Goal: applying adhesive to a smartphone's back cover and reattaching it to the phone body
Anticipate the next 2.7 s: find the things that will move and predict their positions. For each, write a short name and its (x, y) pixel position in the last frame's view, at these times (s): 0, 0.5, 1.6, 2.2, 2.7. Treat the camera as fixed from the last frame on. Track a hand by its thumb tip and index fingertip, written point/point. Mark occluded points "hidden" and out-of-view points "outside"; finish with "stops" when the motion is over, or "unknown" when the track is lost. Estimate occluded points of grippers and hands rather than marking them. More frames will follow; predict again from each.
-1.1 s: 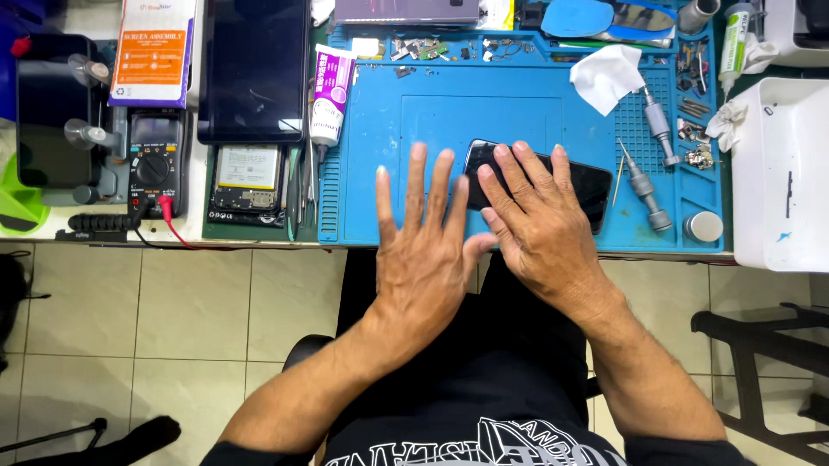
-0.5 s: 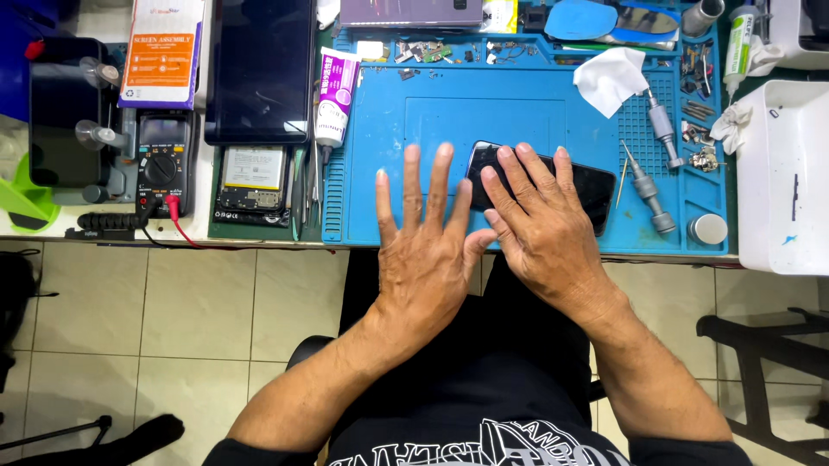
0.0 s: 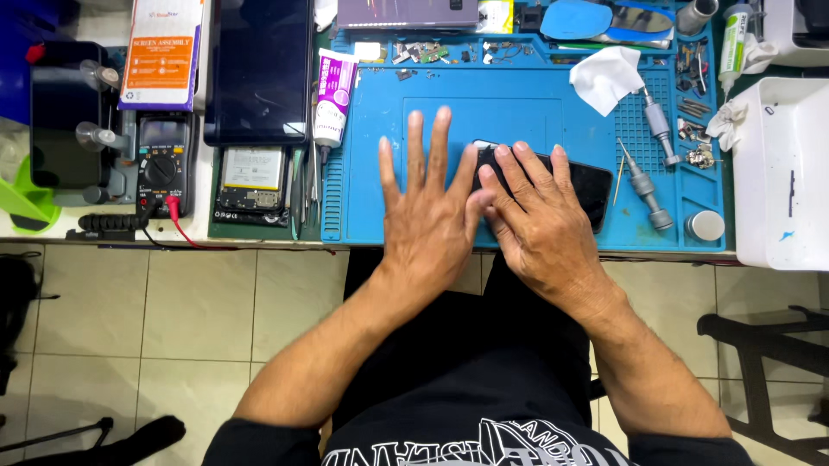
left hand: (491, 190)/(474, 148) (489, 169)/(481, 135) (483, 174)/(482, 138) stops

